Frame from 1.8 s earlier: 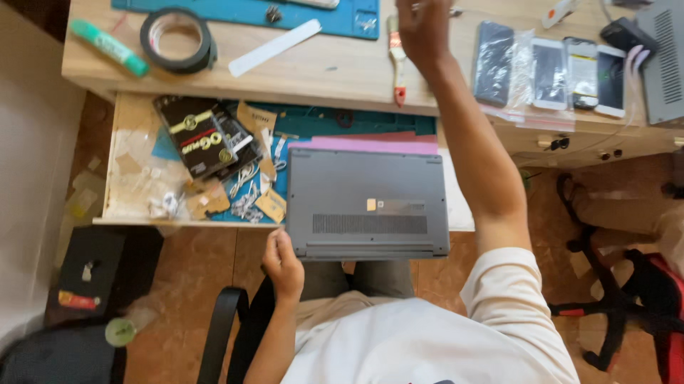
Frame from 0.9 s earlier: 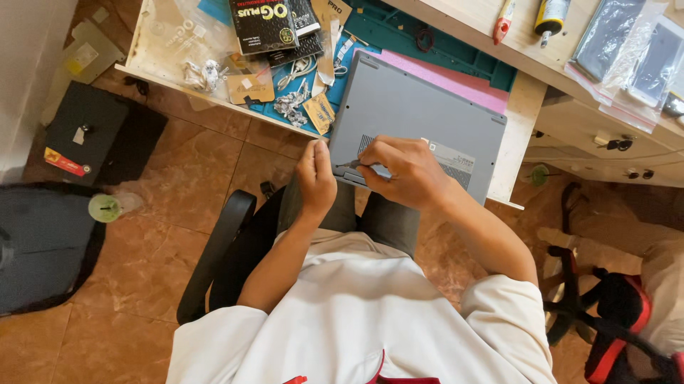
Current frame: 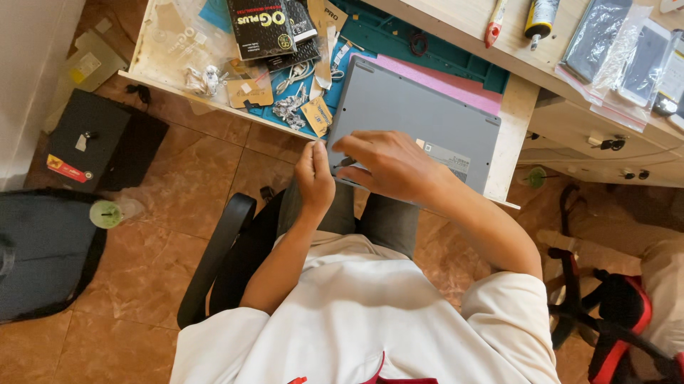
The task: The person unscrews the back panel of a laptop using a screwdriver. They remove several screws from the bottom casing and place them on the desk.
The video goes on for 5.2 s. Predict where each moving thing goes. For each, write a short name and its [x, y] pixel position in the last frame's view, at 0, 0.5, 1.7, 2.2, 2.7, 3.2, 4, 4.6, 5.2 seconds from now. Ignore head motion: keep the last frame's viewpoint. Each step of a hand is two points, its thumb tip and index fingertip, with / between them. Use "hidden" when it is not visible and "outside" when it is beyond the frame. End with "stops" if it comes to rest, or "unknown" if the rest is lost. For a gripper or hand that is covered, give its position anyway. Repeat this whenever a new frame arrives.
small dark precision screwdriver: [347, 161] [343, 160] [345, 161] [348, 161] [349, 163] [350, 162] [355, 161] [447, 55] [452, 11]
right hand: [343, 165]/[346, 159] [343, 162]/[347, 153] [346, 160]/[343, 147] [347, 162]/[344, 149] [348, 167]/[345, 152] [346, 169]/[344, 149] [352, 167]/[353, 154] [438, 53]/[448, 56] [458, 21]/outside

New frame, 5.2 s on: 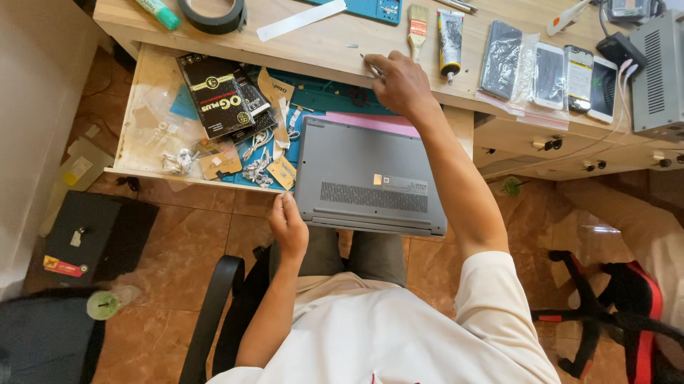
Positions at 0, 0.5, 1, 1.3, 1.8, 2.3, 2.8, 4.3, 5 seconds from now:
small dark precision screwdriver: [374, 69] [389, 101] [405, 210] [402, 211] [383, 209] [380, 208] [385, 207] [390, 208] [391, 210]
right hand: [380, 76]/[367, 59] [392, 109]/[393, 95] [413, 211]/[410, 208] [406, 213]/[406, 213] [387, 206]/[386, 207] [388, 206]/[381, 207] [390, 207]/[385, 203] [393, 211]/[387, 197] [395, 214]/[389, 200]

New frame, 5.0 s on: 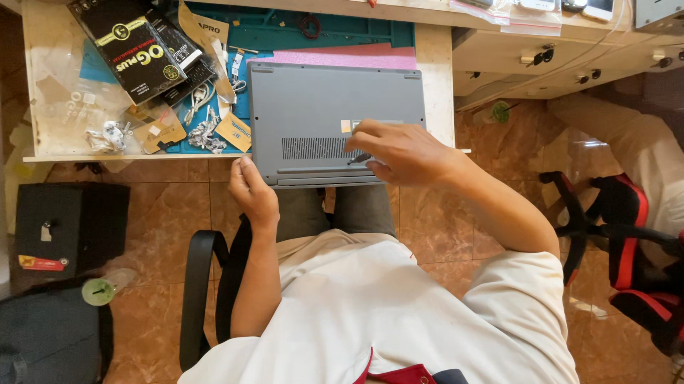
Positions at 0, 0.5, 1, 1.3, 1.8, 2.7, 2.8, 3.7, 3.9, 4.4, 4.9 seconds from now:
small dark precision screwdriver: [360, 158] [360, 157] [362, 155] [363, 155] [382, 140] outside outside [457, 169] [453, 171] [435, 170] [435, 170]
right hand: [365, 162]/[356, 148] [365, 161]/[356, 146] [369, 159]/[360, 146] [367, 156]/[363, 148] [378, 140]/[379, 138] outside outside [461, 172]/[459, 166] [456, 178]/[456, 171] [439, 175]/[443, 168] [443, 173]/[443, 169]

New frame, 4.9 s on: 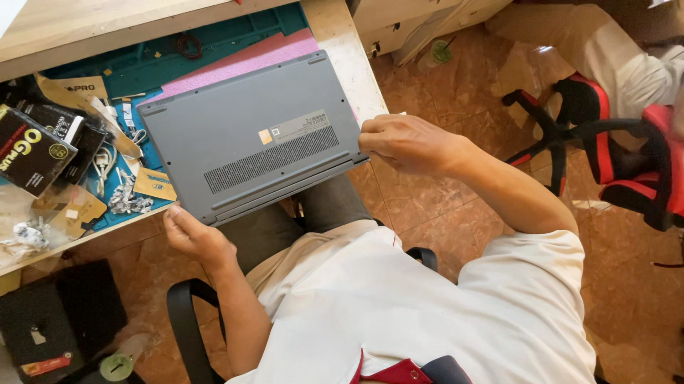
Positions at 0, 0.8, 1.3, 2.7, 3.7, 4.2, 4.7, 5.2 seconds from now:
right hand: [377, 150]/[373, 147] [370, 148]/[366, 130] [369, 150]/[368, 131] [375, 147]/[371, 134] [376, 150]/[366, 128] [373, 149]/[371, 132] stops

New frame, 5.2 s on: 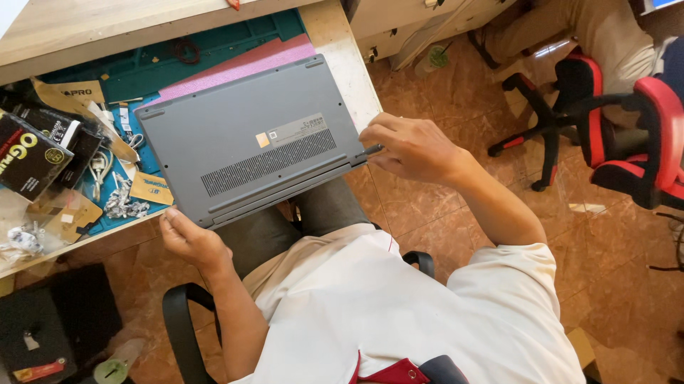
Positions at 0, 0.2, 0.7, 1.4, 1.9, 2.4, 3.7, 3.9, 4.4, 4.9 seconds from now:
small dark precision screwdriver: [373, 149] [373, 150] [379, 144] [371, 152] [377, 156] [373, 107] [345, 94] [345, 96] [349, 87] [349, 89]
right hand: [372, 153]/[369, 142] [373, 153]/[371, 142] [378, 147]/[382, 143] [370, 154]/[358, 142] [378, 159]/[372, 152] [380, 115]/[373, 103] [348, 95]/[346, 89] [351, 97]/[351, 95] [346, 90]/[347, 80] [353, 93]/[353, 93]

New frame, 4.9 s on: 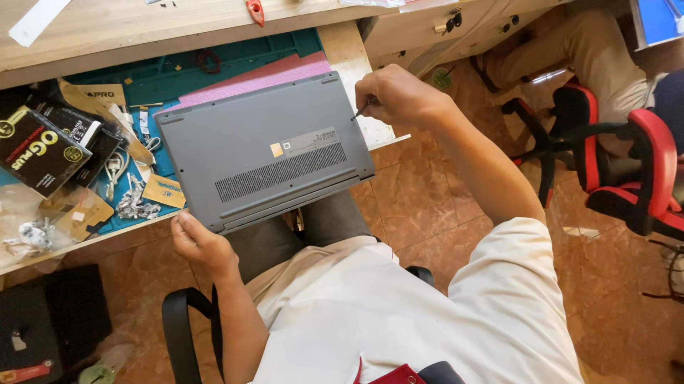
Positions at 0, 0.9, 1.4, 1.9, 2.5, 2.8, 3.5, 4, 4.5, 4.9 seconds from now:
right hand: [367, 111]/[367, 110] [364, 107]/[363, 99] [366, 111]/[357, 92] [365, 109]/[358, 92] [365, 114]/[357, 90] [370, 116]/[346, 86] [360, 103]/[357, 82] [361, 108]/[361, 88] [361, 109]/[363, 88] [367, 115]/[362, 94]

